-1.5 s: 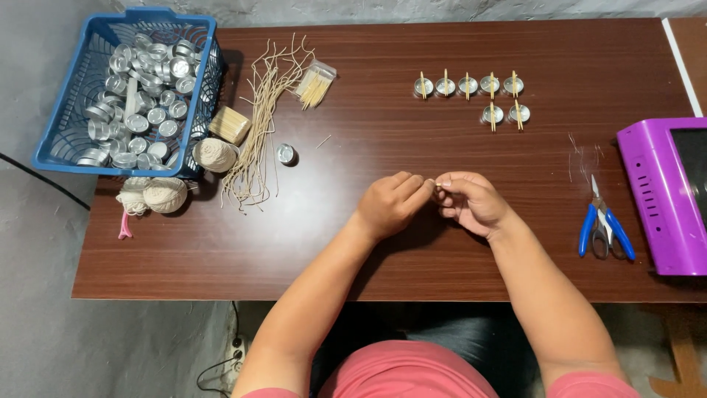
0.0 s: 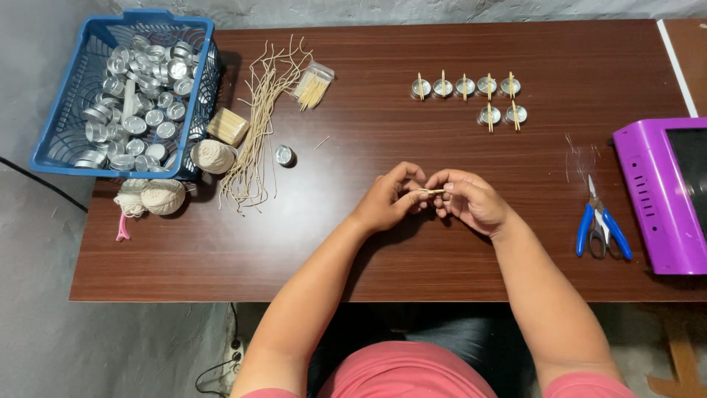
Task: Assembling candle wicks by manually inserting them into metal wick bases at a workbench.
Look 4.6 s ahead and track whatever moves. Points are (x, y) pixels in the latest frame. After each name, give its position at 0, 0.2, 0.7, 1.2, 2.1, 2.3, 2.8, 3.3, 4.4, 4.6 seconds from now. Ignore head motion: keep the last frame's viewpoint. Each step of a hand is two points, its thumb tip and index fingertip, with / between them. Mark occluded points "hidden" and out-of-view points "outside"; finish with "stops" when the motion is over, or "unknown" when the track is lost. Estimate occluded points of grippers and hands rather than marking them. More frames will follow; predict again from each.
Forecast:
right hand: (445, 188)/(427, 185) (446, 186)/(432, 183) (438, 184)/(428, 190) (434, 179)/(429, 173) (431, 178)/(427, 177) stops

